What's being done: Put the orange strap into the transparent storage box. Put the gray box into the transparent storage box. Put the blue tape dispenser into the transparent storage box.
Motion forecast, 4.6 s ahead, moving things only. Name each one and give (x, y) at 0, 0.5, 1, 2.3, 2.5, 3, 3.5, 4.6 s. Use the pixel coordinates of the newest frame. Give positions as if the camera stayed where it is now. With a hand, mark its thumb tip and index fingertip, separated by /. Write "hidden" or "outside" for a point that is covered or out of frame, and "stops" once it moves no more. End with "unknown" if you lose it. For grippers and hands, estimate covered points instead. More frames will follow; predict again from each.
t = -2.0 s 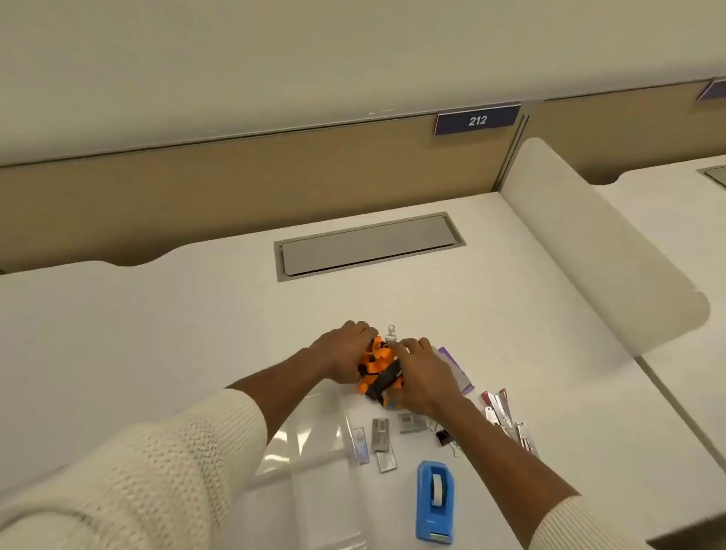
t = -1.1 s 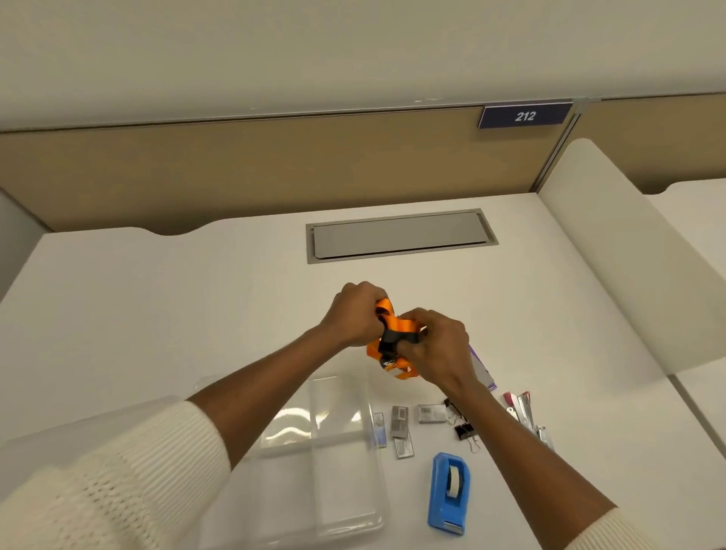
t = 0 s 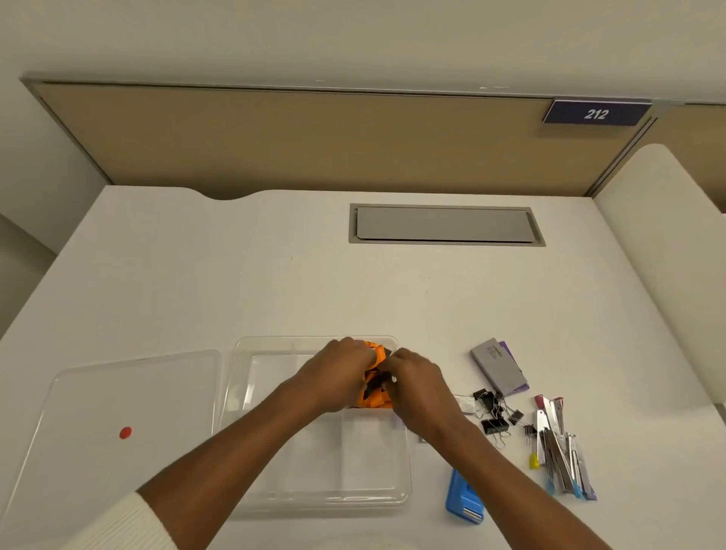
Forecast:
gray and purple box: (499, 366) (499, 366) (499, 365) (476, 343) (432, 355) (390, 422) (368, 433) (364, 471)
blue tape dispenser: (464, 499) (464, 499) (464, 499) (464, 499) (464, 499) (464, 499) (464, 499) (462, 435)
left hand: (362, 376)/(364, 377) (371, 380)/(365, 381) (470, 364)/(468, 352) (461, 348)/(474, 321) (418, 365)/(435, 331) (344, 414)/(333, 368) (329, 484)/(317, 404) (293, 472)/(264, 409)
right hand: (391, 380)/(374, 373) (400, 379)/(386, 376) (506, 397)/(505, 388) (477, 357)/(490, 327) (439, 359)/(445, 339) (395, 427)/(406, 397) (352, 460)/(377, 419) (446, 444)/(477, 419)

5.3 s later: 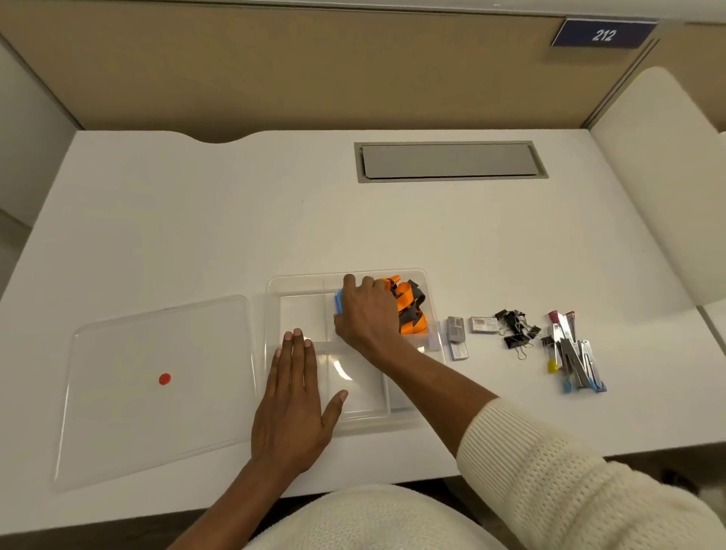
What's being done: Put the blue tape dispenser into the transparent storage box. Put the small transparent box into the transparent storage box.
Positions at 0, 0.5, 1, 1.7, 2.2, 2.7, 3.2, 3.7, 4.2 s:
blue tape dispenser: (339, 303) (355, 311) stops
bunch of small transparent boxes: (456, 336) (456, 336) (456, 336) hidden hidden hidden (434, 320) (350, 375) (363, 383)
small transparent box: (484, 324) (484, 324) (478, 339) (469, 359) (477, 367) (480, 370) (468, 340) (359, 349) (370, 386)
left hand: (341, 387)/(304, 341) (341, 389)/(304, 341) (438, 352)/(419, 317) (450, 335)/(465, 317) (446, 333)/(460, 324) (454, 336)/(477, 317) (437, 334)/(438, 306) (368, 389)/(353, 350) (346, 417)/(350, 367)
right hand: (340, 312)/(353, 292) (384, 301)/(391, 292) (457, 356)/(479, 314) (479, 376)/(488, 367) (486, 387)/(495, 374) (489, 382)/(498, 371) (472, 355)/(486, 346) (366, 358)/(375, 358) (374, 379)/(376, 374)

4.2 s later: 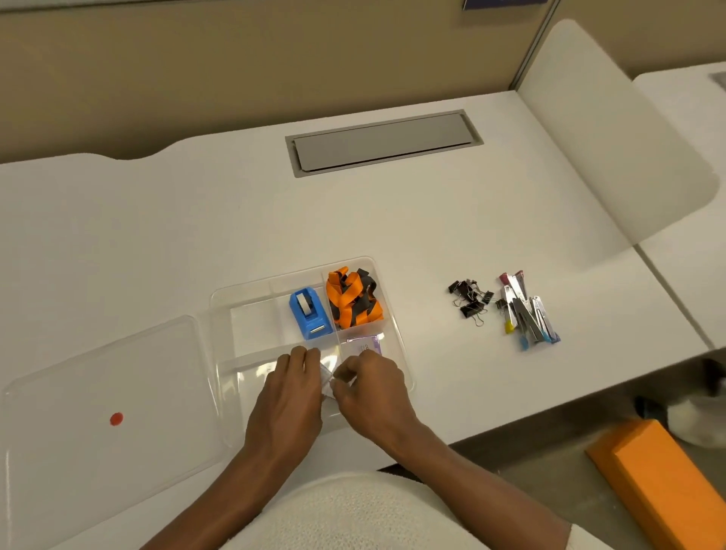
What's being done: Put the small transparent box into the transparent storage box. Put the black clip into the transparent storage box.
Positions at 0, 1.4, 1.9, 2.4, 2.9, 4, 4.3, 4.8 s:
small transparent box: (332, 382) hidden hidden hidden hidden hidden (300, 382) (300, 382)
bunch of black binder clips: (465, 291) (469, 299) (462, 299) (458, 297) (454, 295) (359, 316) (255, 353) (238, 310)
bunch of black binder clips: (474, 305) hidden (476, 304) (472, 310) (468, 316) (427, 303) (327, 317) (256, 303)
left hand: (314, 418)/(310, 367) (461, 302)/(479, 282) (439, 290)/(457, 284) (444, 295)/(461, 289) (454, 297)/(457, 289) (370, 307)/(367, 300) (268, 343)/(263, 338) (236, 315)/(225, 306)
right hand: (333, 376)/(335, 370) (468, 310)/(485, 302) (472, 309)/(485, 295) (478, 319)/(481, 312) (467, 316)/(478, 305) (422, 300)/(426, 289) (311, 327)/(314, 314) (247, 307)/(246, 298)

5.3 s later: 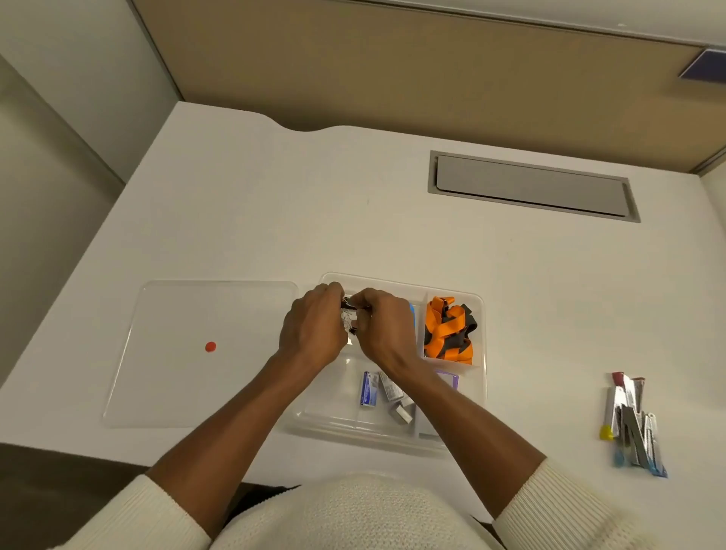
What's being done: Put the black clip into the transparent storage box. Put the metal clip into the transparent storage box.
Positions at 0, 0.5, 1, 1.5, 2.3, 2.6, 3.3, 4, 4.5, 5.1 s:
metal stapler-like clips, pink and yellow tips: (621, 405) (621, 405) (621, 405) (613, 422) (608, 423) (596, 410) (392, 340) (361, 371) (337, 376) (337, 376)
metal stapler-like clips, blue tips: (642, 442) (642, 442) (630, 425) (619, 427) (621, 425) (622, 415) (439, 354) (383, 354) (363, 348) (329, 365)
left hand: (333, 318)/(338, 303) (431, 333)/(426, 325) (581, 406)/(570, 383) (590, 426)/(658, 393) (619, 430)/(609, 401) (610, 423)/(586, 397) (409, 351)/(378, 361) (328, 392)/(324, 369) (309, 366)/(288, 359) (299, 379)/(295, 384)
right hand: (365, 309)/(354, 298) (451, 353)/(444, 345) (627, 426)/(662, 415) (620, 442)/(667, 426) (652, 460)/(651, 457) (642, 452)/(648, 444) (433, 372)/(431, 373) (373, 367)/(378, 365) (349, 361)/(359, 357) (318, 369)/(331, 363)

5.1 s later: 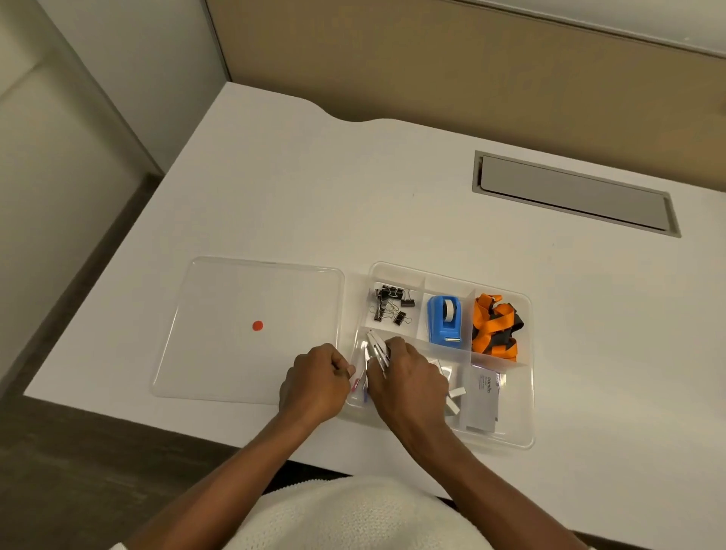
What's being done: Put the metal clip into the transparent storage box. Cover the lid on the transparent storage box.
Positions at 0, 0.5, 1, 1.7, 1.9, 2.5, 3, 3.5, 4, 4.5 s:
metal stapler-like clips, blue tips: (379, 352) (384, 361) (387, 367) (392, 375) stops
transparent lid with red dot: (258, 325) (258, 325) (258, 325) (261, 325) (260, 326) (287, 295) (429, 337) (441, 348) stops
left hand: (349, 363)/(345, 368) (350, 362)/(341, 371) (312, 338)/(297, 352) (225, 299)/(170, 306) (219, 294)/(165, 309) (236, 272)/(190, 279) (382, 323)/(345, 306) (393, 334)/(359, 300) (395, 344)/(359, 303) (399, 340)/(380, 287)
right hand: (372, 354)/(383, 350) (375, 362)/(398, 369) (344, 349)/(359, 340) (273, 344)/(319, 308) (266, 328)/(319, 299) (298, 307)/(347, 264) (459, 360)/(499, 322) (473, 379)/(511, 340) (477, 376)/(513, 342) (483, 359)/(515, 334)

